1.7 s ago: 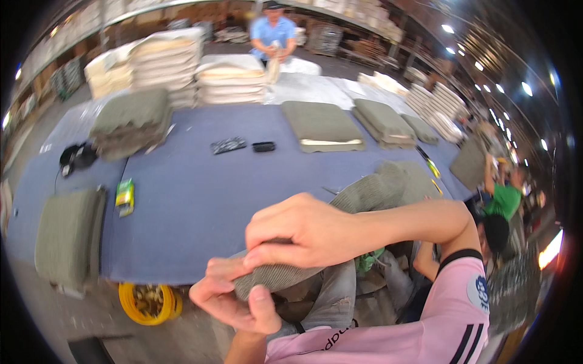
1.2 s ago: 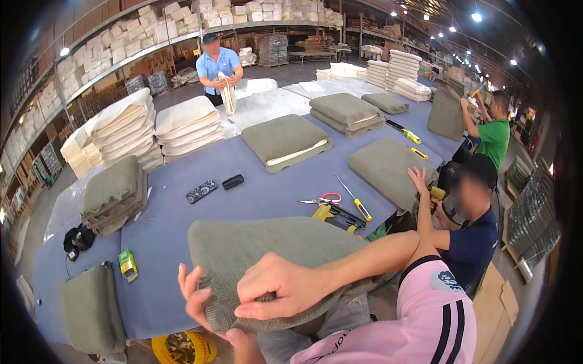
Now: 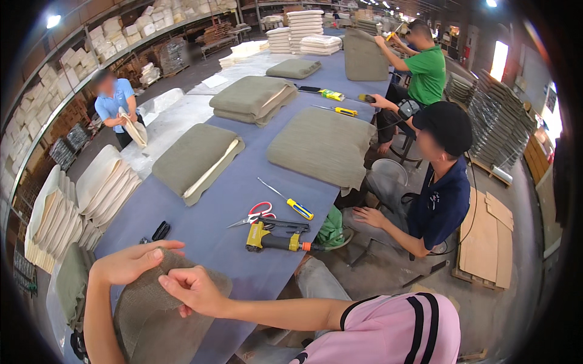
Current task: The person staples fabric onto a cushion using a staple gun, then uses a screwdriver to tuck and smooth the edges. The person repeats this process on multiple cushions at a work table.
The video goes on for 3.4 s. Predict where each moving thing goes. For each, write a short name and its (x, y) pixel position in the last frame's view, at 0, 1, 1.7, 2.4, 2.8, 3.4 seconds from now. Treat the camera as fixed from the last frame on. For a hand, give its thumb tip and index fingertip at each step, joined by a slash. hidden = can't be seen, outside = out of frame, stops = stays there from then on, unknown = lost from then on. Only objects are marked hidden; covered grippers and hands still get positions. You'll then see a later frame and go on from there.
olive green fabric-covered cushion: (164, 318) (176, 328) (183, 347) (197, 351) (202, 360) (196, 351)
yellow and blue long screwdriver: (291, 202) (291, 202) (257, 162) (208, 190) (152, 261) (252, 218)
left hand: (166, 251)/(183, 246) (197, 294)/(202, 268) (217, 310)/(206, 281) (222, 310)/(207, 286) (223, 316)/(205, 300) (217, 301)/(198, 300)
right hand: (160, 276)/(180, 296) (210, 300)/(224, 302) (257, 150)/(246, 150) (202, 158)/(191, 168) (158, 237)/(154, 243) (278, 188)/(236, 173)

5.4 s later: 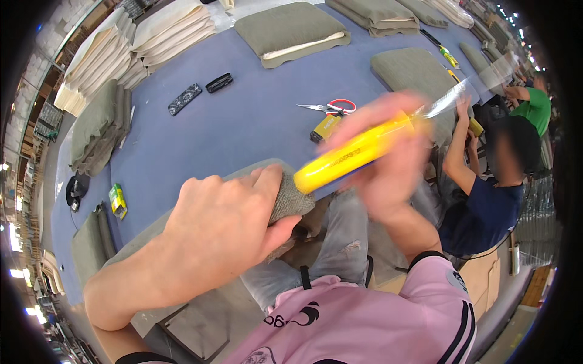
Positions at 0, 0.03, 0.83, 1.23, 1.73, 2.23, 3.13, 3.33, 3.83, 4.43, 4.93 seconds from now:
olive green fabric-covered cushion: (205, 237) (204, 235) (195, 188) (198, 189) (197, 205) (201, 211) (235, 221) (237, 196) (225, 199) (225, 199) (224, 187)
yellow and blue long screwdriver: (401, 127) (392, 124) (367, 109) (378, 118) (378, 118) (378, 118) (378, 118) (378, 118) (378, 118) (381, 111) (360, 84)
yellow and black pneumatic staple gun: (324, 130) (324, 130) (324, 130) (342, 138) (362, 241) (338, 171) (345, 152) (347, 157) stops
left hand: (287, 221)/(263, 183) (285, 221)/(263, 182) (260, 95)/(253, 68) (279, 109)/(269, 71) (262, 122)/(255, 82) (256, 127)/(259, 83) (274, 95)/(265, 81) (219, 139)/(208, 116) (243, 293)/(231, 284) (232, 159)/(225, 145) (229, 114)/(215, 106)
right hand: (418, 118)/(392, 88) (434, 118)/(404, 89) (358, 123)/(367, 108) (340, 145)/(339, 110) (308, 185)/(306, 169) (297, 181)/(299, 163) (344, 159)/(348, 144) (340, 218)/(337, 211) (325, 214)/(323, 210) (375, 119)/(387, 112) (345, 89)/(347, 82)

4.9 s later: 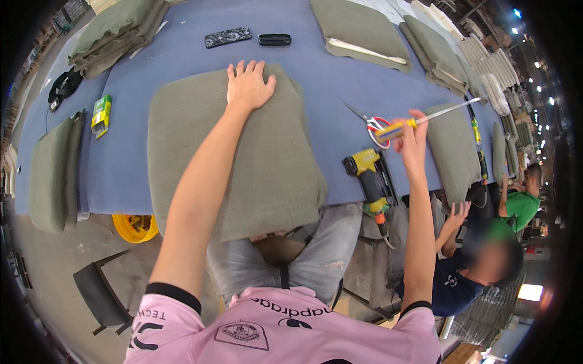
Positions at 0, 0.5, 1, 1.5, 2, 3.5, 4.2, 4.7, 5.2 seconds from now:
olive green fabric-covered cushion: (237, 153) (233, 136) (230, 136) (228, 136) (229, 137) (225, 141) (226, 145) (228, 145) (237, 151)
yellow and blue long screwdriver: (414, 123) (316, 15) (316, 16) (344, 20) (349, 51) (293, 39) (313, 44) (337, 57) (311, 63)
right hand: (402, 120)/(405, 114) (297, 20)/(298, 22) (295, 18)/(295, 21) (327, 10)/(325, 12) (350, 41)/(350, 44) (297, 34)/(293, 42) (310, 40)/(308, 44) (325, 54)/(318, 56) (305, 70)/(307, 69)

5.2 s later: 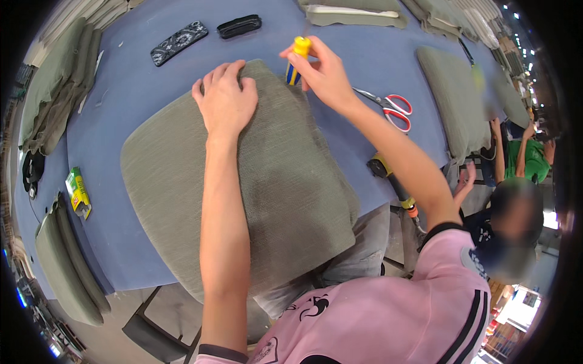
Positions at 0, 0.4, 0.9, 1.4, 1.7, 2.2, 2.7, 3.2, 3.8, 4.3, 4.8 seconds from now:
olive green fabric-covered cushion: (241, 182) (247, 177) (243, 182) (242, 177) (241, 179) (234, 179) (231, 169) (237, 172) (246, 202) hidden (237, 171)
yellow and blue long screwdriver: (302, 47) (418, 233) (417, 244) (398, 238) (383, 269) (384, 251) (380, 259) (423, 138) stops
left hand: (243, 80)/(242, 64) (256, 71)/(253, 56) (275, 78)/(274, 65) (271, 76)/(271, 64) (271, 77)/(272, 64) (259, 76)/(262, 65) (258, 79)/(260, 67) (255, 68)/(248, 45) (173, 122)/(161, 128) (62, 192)/(67, 178) (176, 222)/(160, 197)
right hand: (297, 59)/(297, 56) (397, 224)/(406, 213) (411, 237)/(412, 232) (402, 234)/(403, 228) (372, 265)/(381, 262) (386, 244)/(381, 240) (376, 250)/(377, 245) (416, 149)/(426, 139) (327, 256)/(311, 233) (465, 303)/(551, 236) (354, 273)/(374, 253)

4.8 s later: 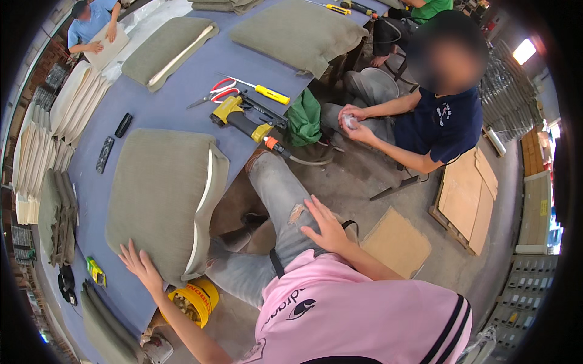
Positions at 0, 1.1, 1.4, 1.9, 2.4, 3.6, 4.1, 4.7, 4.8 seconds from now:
olive green fabric-covered cushion: (164, 202) (169, 188) (169, 188) (165, 196) (168, 206) (169, 196) (170, 199) stops
yellow and black pneumatic staple gun: (248, 120) (248, 120) (248, 120) (248, 120) (248, 120) (248, 120) (254, 113) (245, 234) (244, 236)
left hand: (142, 249)/(131, 239) (150, 194)/(139, 184) (150, 201)/(138, 190) (142, 255)/(131, 246) (199, 243)/(190, 235) (207, 240)/(206, 235) (200, 228)/(194, 226) (202, 229)/(195, 224) (204, 230)/(198, 230)
right hand: (302, 229)/(307, 199) (414, 100)/(416, 91) (340, 140)/(335, 131) (304, 190)/(297, 185) (223, 222)/(228, 232) (230, 144)/(228, 125) (244, 127)/(246, 99) (243, 248)/(233, 232) (242, 249)/(232, 234)

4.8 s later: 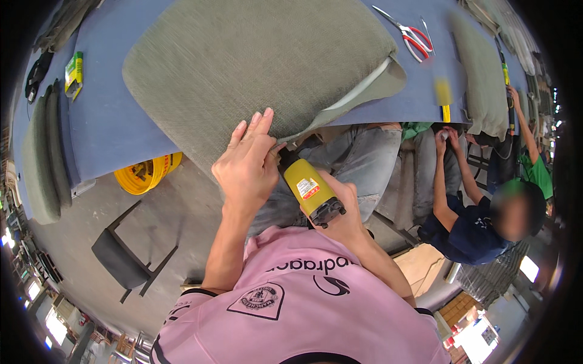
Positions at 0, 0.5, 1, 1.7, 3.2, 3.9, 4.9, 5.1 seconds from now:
olive green fabric-covered cushion: (260, 71) (260, 63) (250, 64) (222, 65) (242, 62) (244, 53) stops
yellow and black pneumatic staple gun: (310, 188) (323, 167) (413, 79) (401, 81) (335, 153) (312, 133) (372, 126) (372, 125)
left hand: (271, 141)/(267, 137) (265, 143)/(261, 143) (277, 146)/(261, 127) (290, 117)/(290, 104) (296, 106)/(316, 91) (295, 106)/(299, 102) (332, 95)/(321, 81) (332, 91)/(324, 75)
right hand: (301, 206)/(306, 181) (317, 188)/(330, 160) (392, 98)/(407, 85) (291, 112)/(291, 129) (323, 171)/(336, 152) (307, 155)/(320, 132) (368, 134)/(379, 120) (371, 133)/(383, 116)

